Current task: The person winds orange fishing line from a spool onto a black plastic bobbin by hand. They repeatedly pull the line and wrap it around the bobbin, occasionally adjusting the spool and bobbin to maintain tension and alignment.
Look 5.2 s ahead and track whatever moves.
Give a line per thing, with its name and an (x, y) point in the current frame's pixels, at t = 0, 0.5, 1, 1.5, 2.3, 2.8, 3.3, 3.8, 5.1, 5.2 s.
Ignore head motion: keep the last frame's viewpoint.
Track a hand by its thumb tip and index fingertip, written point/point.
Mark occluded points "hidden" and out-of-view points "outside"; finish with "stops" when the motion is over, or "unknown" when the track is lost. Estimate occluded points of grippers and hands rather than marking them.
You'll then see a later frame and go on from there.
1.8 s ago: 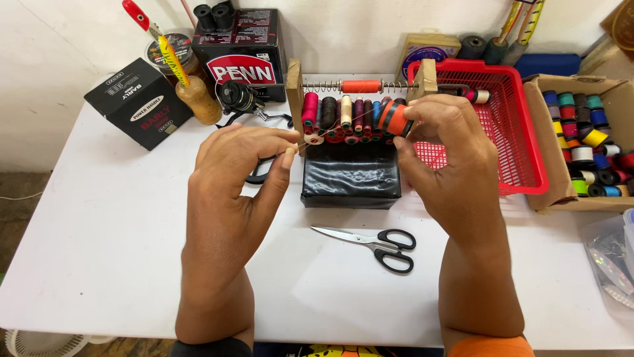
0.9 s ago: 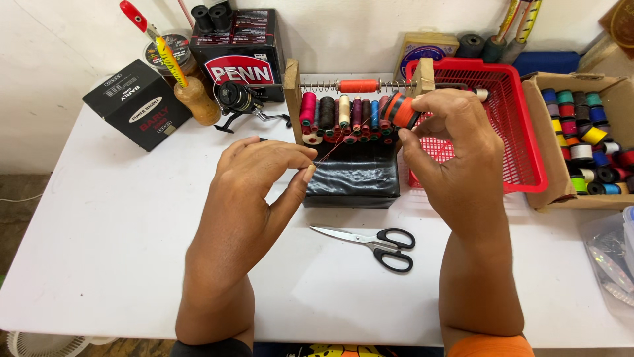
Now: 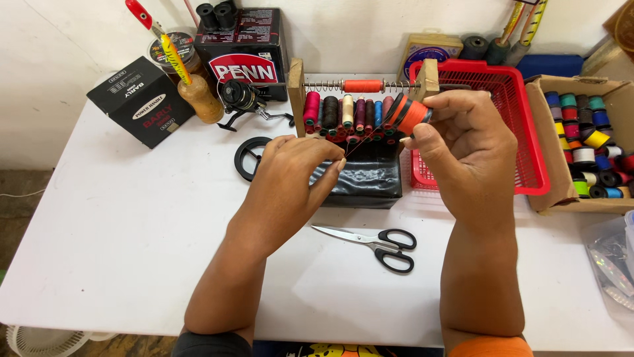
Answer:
black plastic bobbin with orange line: (408, 115) (382, 132) (368, 139) (372, 139) (365, 144) (367, 144) (362, 141) (369, 138) stops
left hand: (340, 163)/(341, 166) (352, 162)/(337, 93) (334, 141)/(366, 135) (352, 144)/(360, 128) (350, 145)/(354, 128) (352, 148)/(355, 131) (349, 147)/(350, 130) (349, 145)/(353, 131) stops
right hand: (420, 126)/(429, 108) (388, 147)/(401, 122) (376, 155)/(388, 131) (381, 152)/(387, 129) (365, 160)/(364, 126) (365, 160)/(368, 131) (363, 160)/(371, 122) (372, 156)/(371, 122) stops

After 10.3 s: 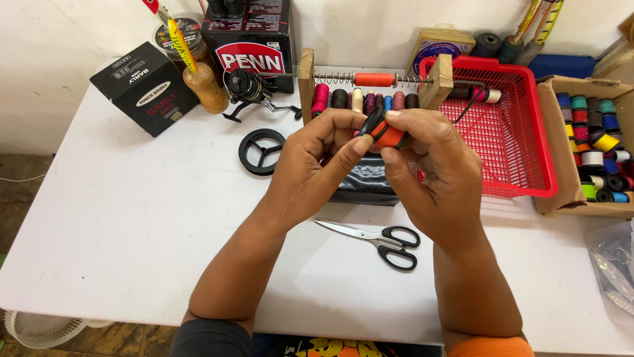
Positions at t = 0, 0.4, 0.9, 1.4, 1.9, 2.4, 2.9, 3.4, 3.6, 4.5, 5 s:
right hand: (389, 149)/(392, 120) (388, 150)/(405, 110) (388, 150)/(405, 109) (382, 147)/(388, 118) (383, 154)/(393, 116) (382, 146)/(389, 118) (383, 149)/(396, 114) (387, 140)/(402, 107) (389, 138)/(397, 111) (392, 143)/(397, 116) (387, 143)/(392, 115)

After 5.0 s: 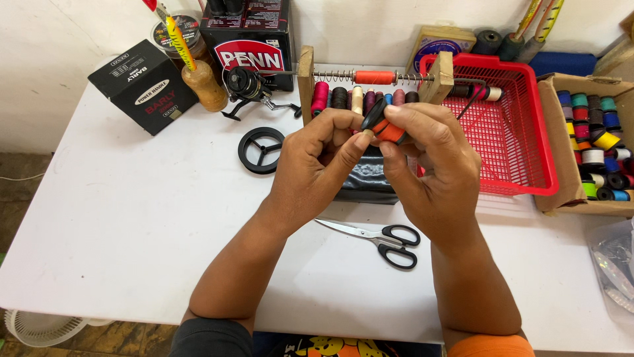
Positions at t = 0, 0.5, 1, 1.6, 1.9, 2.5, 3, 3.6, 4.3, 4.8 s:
right hand: (388, 141)/(393, 113) (388, 142)/(397, 112) (392, 140)/(396, 114) (389, 141)/(396, 114) (395, 139)/(401, 110) (388, 139)/(397, 112) (393, 140)/(401, 107) (389, 141)/(398, 110) (393, 141)/(409, 100) (390, 139)/(397, 108)

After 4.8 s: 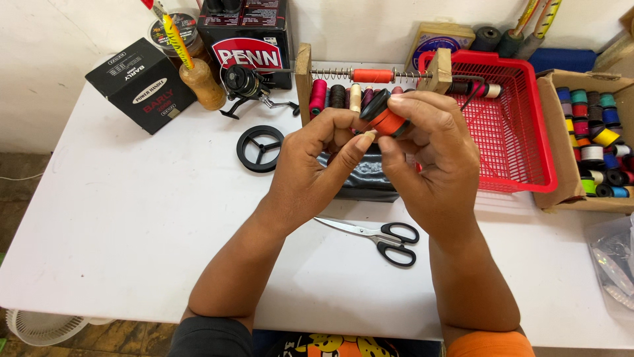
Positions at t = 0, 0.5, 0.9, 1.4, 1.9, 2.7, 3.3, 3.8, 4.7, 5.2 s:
black plastic bobbin with orange line: (385, 116) (385, 115) (387, 116) (385, 115) (386, 112) (392, 110) (394, 110) (436, 91) (438, 98) (441, 92)
strand of orange fishing line: hidden hidden hidden hidden hidden hidden hidden (389, 124) (392, 140) (383, 137)
left hand: (369, 139)/(368, 137) (368, 140)/(371, 136) (369, 139)/(369, 141) (367, 140)/(369, 138) (367, 142)/(372, 135) (373, 146)/(381, 130) (376, 148)/(385, 131) (368, 147)/(372, 143) (368, 169)/(367, 176) (353, 182)/(366, 184)
right hand: (387, 137)/(394, 105) (392, 133)/(394, 107) (385, 139)/(400, 107) (393, 132)/(391, 108) (387, 133)/(394, 105) (402, 126)/(394, 104) (404, 126)/(400, 100) (438, 110)/(446, 73) (446, 113)/(444, 84) (437, 112)/(458, 70)

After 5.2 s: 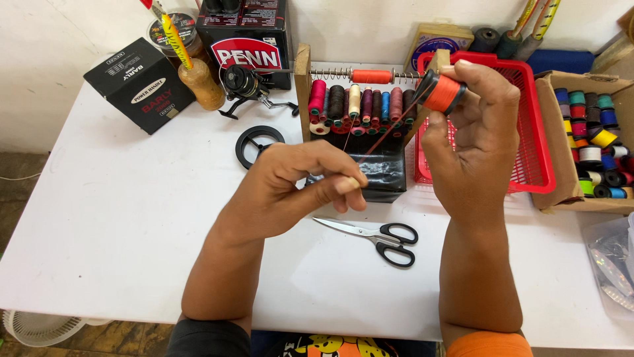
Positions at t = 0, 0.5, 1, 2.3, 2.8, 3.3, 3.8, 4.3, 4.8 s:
black plastic bobbin with orange line: (440, 92) (433, 92) (430, 90) (431, 99) (407, 121) (383, 150) (362, 190) (379, 141) (394, 121)
strand of orange fishing line: (382, 138) (373, 135) (382, 142) (371, 135) (366, 139) (348, 143) (324, 149) (335, 129) (354, 137)
left hand: (352, 182)/(365, 185) (341, 174)/(355, 174) (351, 184)/(358, 191) (346, 155)/(345, 163) (345, 145)/(342, 157) (335, 128)/(338, 135) (302, 100)/(307, 108) (305, 129)/(308, 130) (327, 168)/(331, 171)
right hand: (436, 113)/(457, 70) (439, 106)/(439, 80) (441, 107)/(436, 86) (432, 118)/(451, 91) (410, 139)/(426, 111) (393, 169)/(399, 135) (372, 206)/(363, 177) (382, 157)/(383, 134) (399, 141)/(408, 115)

